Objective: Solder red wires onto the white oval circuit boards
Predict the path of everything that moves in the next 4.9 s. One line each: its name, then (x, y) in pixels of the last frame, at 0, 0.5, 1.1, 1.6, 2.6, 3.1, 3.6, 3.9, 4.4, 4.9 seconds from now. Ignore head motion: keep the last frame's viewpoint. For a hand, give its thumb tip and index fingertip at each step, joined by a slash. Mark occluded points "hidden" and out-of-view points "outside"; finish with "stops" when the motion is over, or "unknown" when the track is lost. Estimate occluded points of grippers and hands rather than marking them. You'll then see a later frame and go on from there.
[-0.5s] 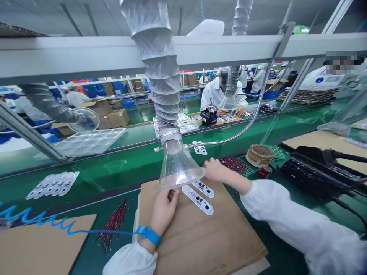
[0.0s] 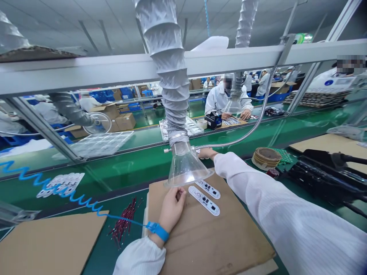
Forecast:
white oval circuit board: (204, 201) (204, 201) (200, 202) (186, 220) (188, 214) (191, 232) stops
white oval circuit board: (207, 188) (207, 188) (207, 188) (207, 188) (198, 205) (198, 219) stops
white oval circuit board: hidden hidden (208, 188) (205, 207) (207, 209) (205, 213) stops
white oval circuit board: hidden hidden (212, 184) (212, 204) (214, 209) stops
black soldering iron: (348, 159) (348, 159) (348, 159) (348, 159) (348, 159) (348, 159) (288, 192) (260, 208) (253, 212) (251, 212)
left hand: (184, 191)/(185, 195) (185, 192)/(185, 196) (195, 208)/(195, 213) (177, 217)/(176, 221) (215, 231)/(217, 235) (201, 202)/(201, 202) (203, 202)/(205, 202) (203, 203)/(204, 205) stops

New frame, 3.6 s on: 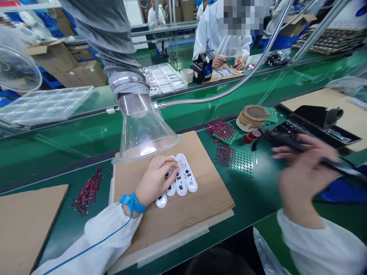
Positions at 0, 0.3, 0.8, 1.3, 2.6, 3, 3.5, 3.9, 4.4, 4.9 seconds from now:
black soldering iron: (267, 157) (233, 171) (225, 175) (223, 175) (221, 176) (221, 176) (216, 170) (212, 173) (211, 173) (209, 174)
left hand: (176, 168)/(177, 168) (176, 169)/(177, 171) (177, 170)/(177, 172) (177, 170)/(177, 173) (175, 171)/(176, 174) (175, 170)/(175, 173) (167, 171)/(168, 173) stops

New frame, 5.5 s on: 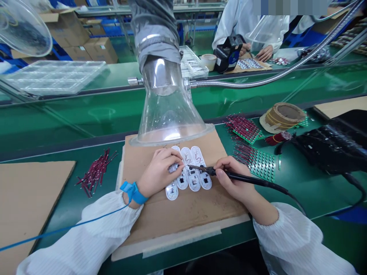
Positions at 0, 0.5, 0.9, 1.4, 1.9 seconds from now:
black soldering iron: (230, 175) (233, 172) (221, 169) stops
left hand: (181, 165)/(181, 167) (173, 163)/(174, 164) (175, 163)/(176, 164) (175, 162)/(175, 165) (162, 153)/(165, 156)
right hand: (214, 169)/(215, 171) (220, 163)/(220, 169) (206, 162)/(206, 166) stops

